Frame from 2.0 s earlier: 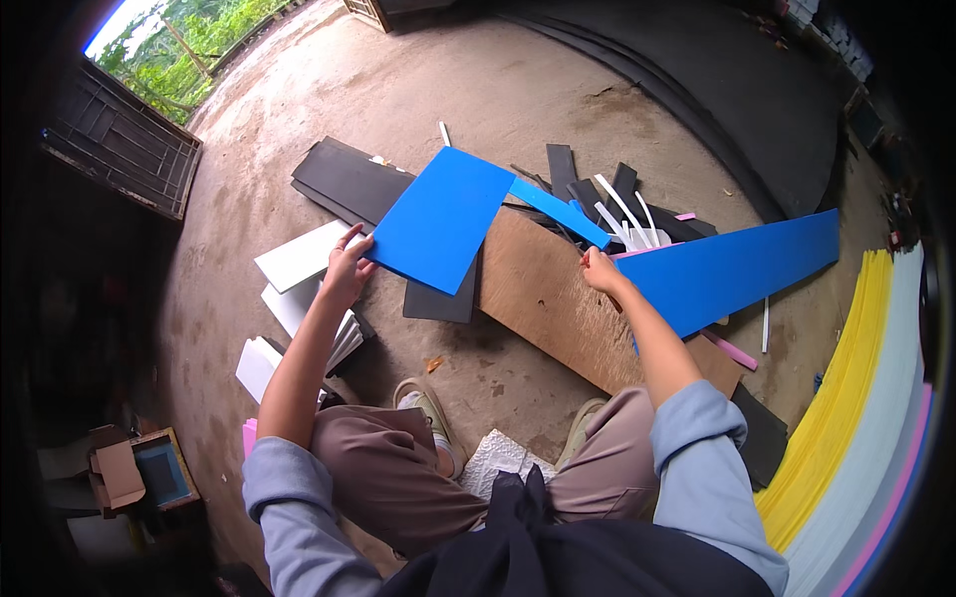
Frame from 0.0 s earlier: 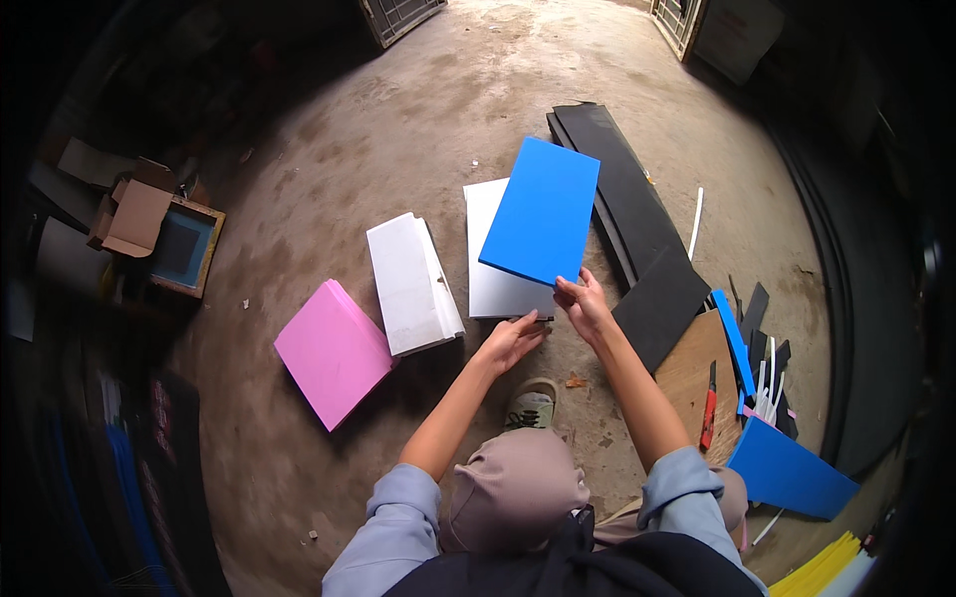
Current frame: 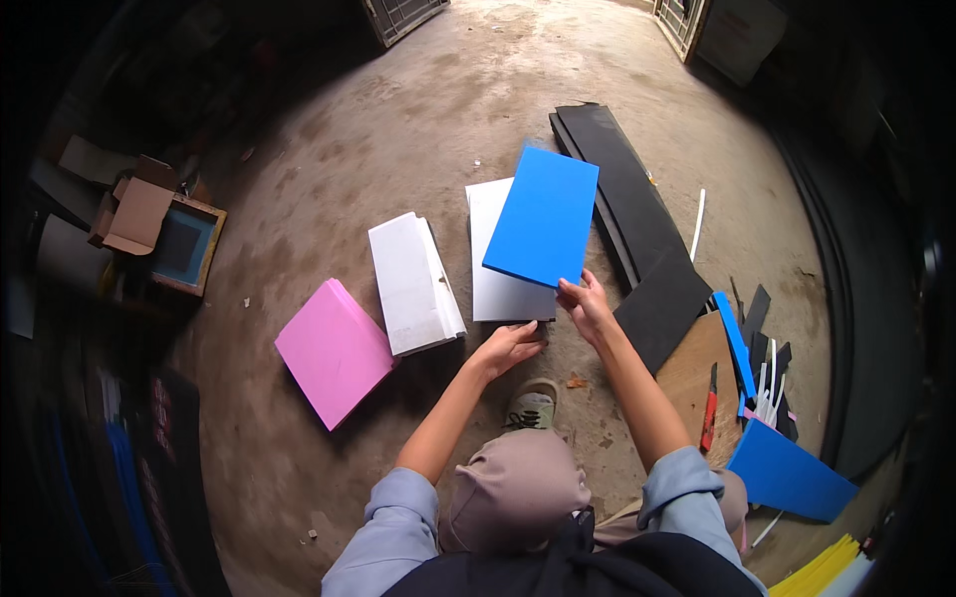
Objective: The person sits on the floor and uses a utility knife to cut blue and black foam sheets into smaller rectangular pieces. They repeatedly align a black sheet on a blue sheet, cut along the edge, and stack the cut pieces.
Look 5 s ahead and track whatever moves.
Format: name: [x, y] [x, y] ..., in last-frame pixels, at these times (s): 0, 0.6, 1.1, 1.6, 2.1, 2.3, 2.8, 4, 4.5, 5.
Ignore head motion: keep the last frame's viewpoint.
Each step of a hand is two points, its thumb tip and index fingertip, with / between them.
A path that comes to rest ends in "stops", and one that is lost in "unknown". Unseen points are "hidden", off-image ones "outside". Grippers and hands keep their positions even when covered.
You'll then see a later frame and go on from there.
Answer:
small blue foam rectangle: [542, 215] [506, 244] [500, 234] [509, 239] stops
long blue foam sheet: [792, 473] [792, 473] [792, 473] [792, 473] [792, 473] [792, 473] [788, 469] [732, 423] stops
black foam rectangle: [660, 309] [660, 309] [660, 309] [660, 309] [660, 309] [660, 309] [660, 309] [648, 301] [695, 256] [701, 373]
red utility knife: [710, 410] [710, 410] [710, 410] [710, 410] [711, 393] [714, 402] [745, 515] [730, 394] [729, 398] [738, 440]
left hand: [525, 317]/[532, 319] [492, 263]/[469, 254] [494, 290]/[459, 291] [637, 339]/[648, 309] [646, 399]/[664, 358] [653, 403]/[668, 358] [731, 438]/[740, 401] [597, 320]/[579, 289] [629, 227]/[611, 211] [660, 306]/[652, 290]
right hand: [559, 279]/[565, 264] [539, 275]/[559, 265] [580, 306]/[589, 294] [746, 442]/[749, 437] [690, 418]/[709, 404] [693, 427]/[710, 413] [723, 515]/[728, 521] [710, 409]/[731, 405] [709, 414]/[733, 406] [722, 455]/[742, 448]

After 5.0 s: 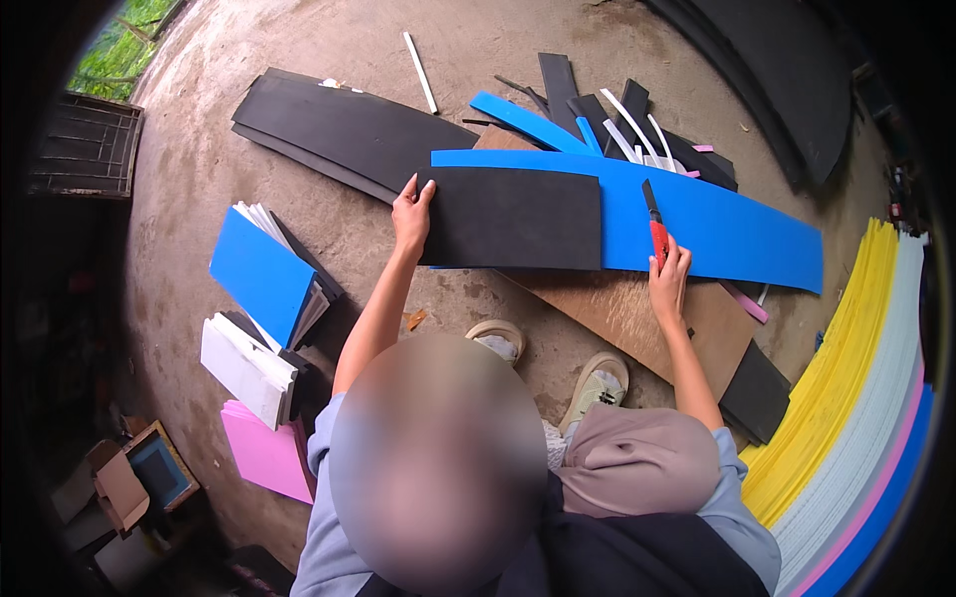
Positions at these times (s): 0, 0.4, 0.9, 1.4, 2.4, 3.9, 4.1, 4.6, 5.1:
black foam rectangle: [511, 218] [515, 224] [520, 219] [525, 219] [522, 220] [524, 219] [524, 219] [522, 235] [568, 260]
left hand: [432, 183]/[418, 174] [432, 226]/[423, 213] [438, 235]/[434, 216] [445, 233]/[440, 212] [449, 270]/[450, 230] [437, 229]/[431, 205] [476, 182]/[468, 155] [493, 178]/[483, 162] [527, 271]/[515, 214]
right hand: [654, 257]/[672, 234] [613, 241]/[621, 221] [605, 241]/[614, 219] [611, 242]/[619, 221] [603, 242]/[614, 223] [597, 242]/[610, 223] [595, 241]/[614, 219] [581, 255]/[612, 224] [642, 269]/[660, 250]

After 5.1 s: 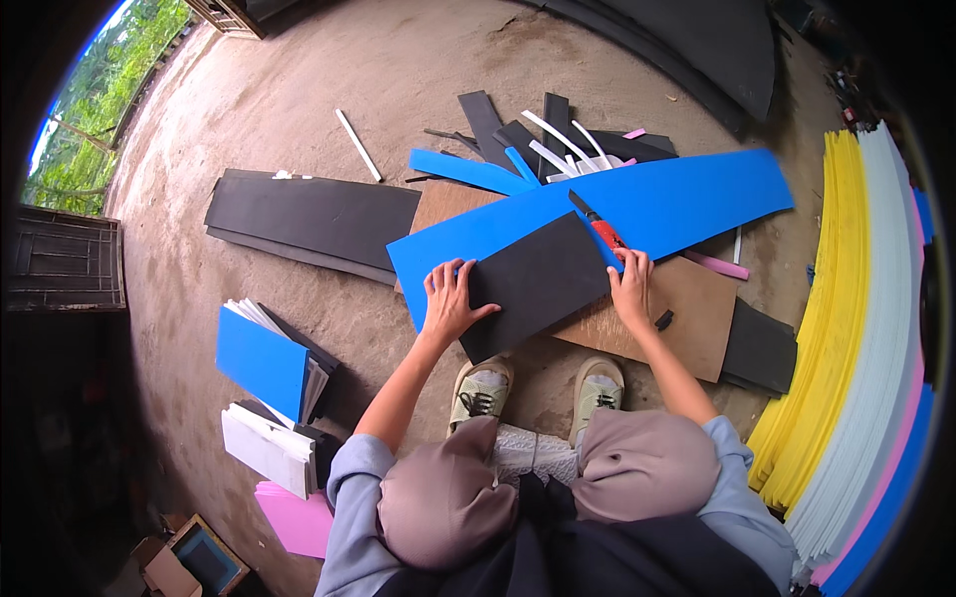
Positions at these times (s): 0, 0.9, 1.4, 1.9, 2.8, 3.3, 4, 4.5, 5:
long blue foam sheet: [597, 216] [639, 215] [627, 222] [598, 175] outside [522, 38] [476, 88] [572, 204] [568, 202]
black foam rectangle: [530, 285] [652, 316] stops
red utility knife: [603, 230] [700, 296] [688, 303] hidden hidden hidden [688, 289] stops
left hand: [496, 305]/[471, 257] [610, 255]/[612, 223] [557, 229]/[520, 199] [523, 169]/[472, 127] [408, 62]/[392, 62] [290, 102]/[334, 71] [228, 178]/[243, 159] [509, 234]/[509, 236] [379, 272]/[358, 277]
right hand: [607, 271]/[618, 248] [694, 320]/[710, 305] [663, 308]/[681, 289] [673, 248]/[688, 235] [772, 21]/[719, 53] [734, 66]/[746, 50] [728, 143]/[705, 110] [654, 222]/[680, 233] [632, 230]/[644, 227]

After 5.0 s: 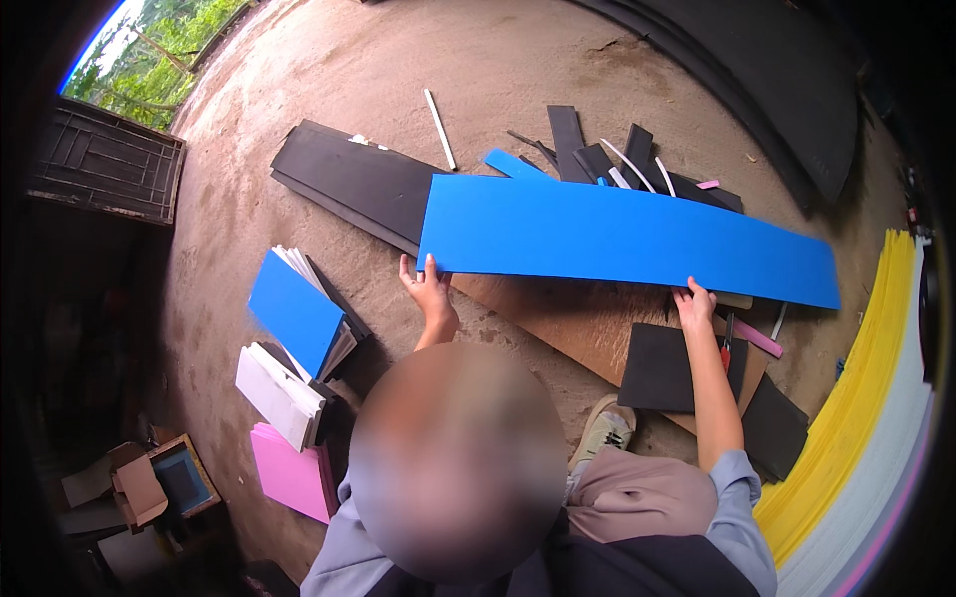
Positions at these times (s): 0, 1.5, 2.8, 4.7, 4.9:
long blue foam sheet: [635, 234] [664, 275] stops
black foam rectangle: [677, 369] [682, 328] [553, 318] [572, 290] [572, 286]
red utility knife: [726, 348] [746, 348] [696, 270] [683, 281] [683, 278]
left hand: [436, 254]/[414, 253] [638, 280]/[630, 263] [477, 301]/[466, 280] [497, 294]/[494, 269] [497, 291]/[495, 266]
right hand: [689, 278]/[700, 277] [745, 345]/[751, 341] [668, 265]/[676, 263] [650, 289]/[666, 276] [650, 286]/[666, 273]

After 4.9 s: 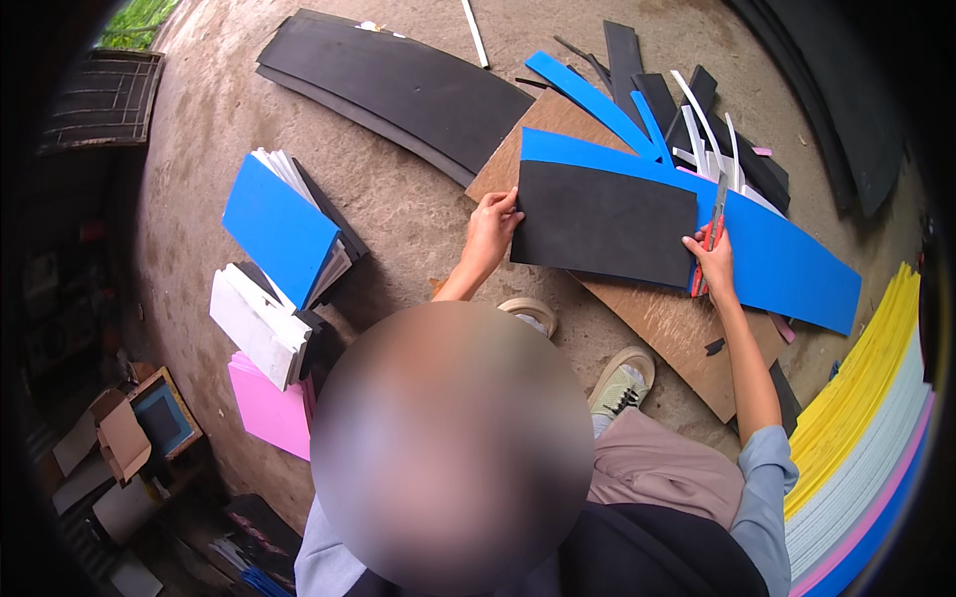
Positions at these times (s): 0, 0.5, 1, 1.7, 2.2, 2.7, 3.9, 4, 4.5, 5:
black foam rectangle: [605, 222] [607, 221] [606, 221] [602, 224] [604, 222] [602, 220] [604, 226] [591, 220] [547, 204] [544, 205]
red utility knife: [713, 236] [713, 235] [713, 236] [709, 231] [701, 230] [695, 226] [707, 234] [694, 230] [648, 215] [642, 218]
left hand: [519, 215]/[520, 186] [524, 214]/[523, 160] [531, 234]/[528, 210] [514, 267]/[526, 224] [508, 265]/[524, 221] [590, 282]/[596, 213] [527, 195]/[513, 191] [510, 190]/[498, 186] [568, 231]/[575, 166] [594, 271]/[612, 186]
right hand: [685, 238]/[703, 229] [688, 236]/[703, 226] [691, 238]/[704, 228] [682, 240]/[700, 226] [673, 238]/[692, 226] [669, 235]/[688, 223] [679, 242]/[698, 228] [666, 237]/[685, 226] [621, 221]/[647, 212] [639, 230]/[647, 235]

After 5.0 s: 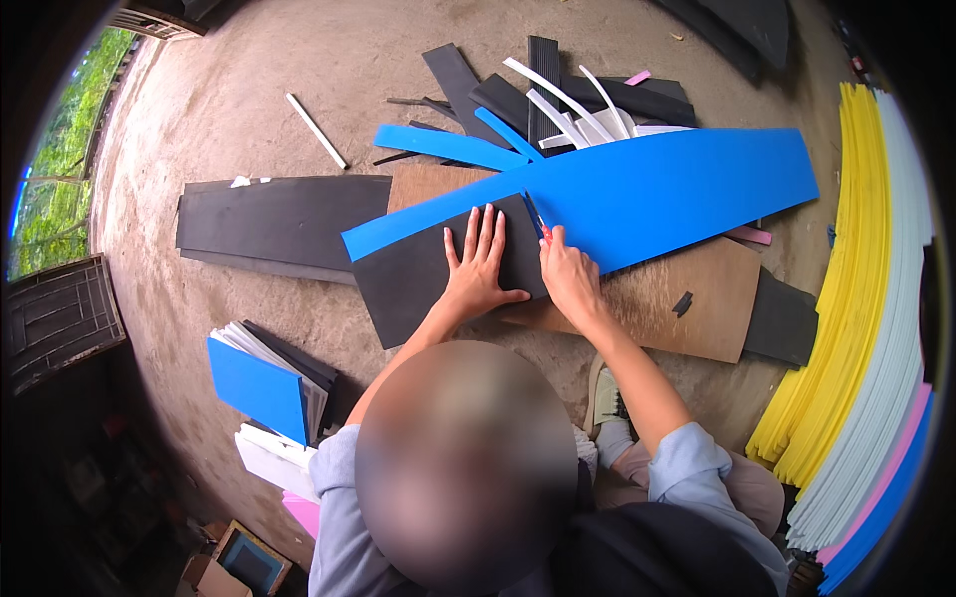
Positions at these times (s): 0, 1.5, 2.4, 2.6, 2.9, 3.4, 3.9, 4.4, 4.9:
black foam rectangle: [448, 269] [457, 258] [449, 246] [450, 240] [450, 240] [445, 242] [443, 243] [449, 238] [411, 235]
red utility knife: [542, 228] [574, 317] [562, 205] [562, 205] [559, 206] [523, 196] [547, 256] [575, 315] [579, 199]
left hand: [526, 300]/[499, 216] [523, 281]/[497, 198] [511, 293]/[490, 219] [511, 287]/[490, 213] [512, 286]/[489, 213] [512, 281]/[494, 210] [510, 272]/[494, 202] [514, 264]/[501, 194] [508, 248]/[501, 206]
right hand: [545, 242]/[557, 240] [573, 333]/[581, 332] [558, 214]/[567, 221] [558, 215]/[567, 220] [554, 218]/[563, 219] [528, 209]/[537, 207] [551, 262]/[558, 267] [574, 327]/[585, 327] [576, 212]/[588, 215]

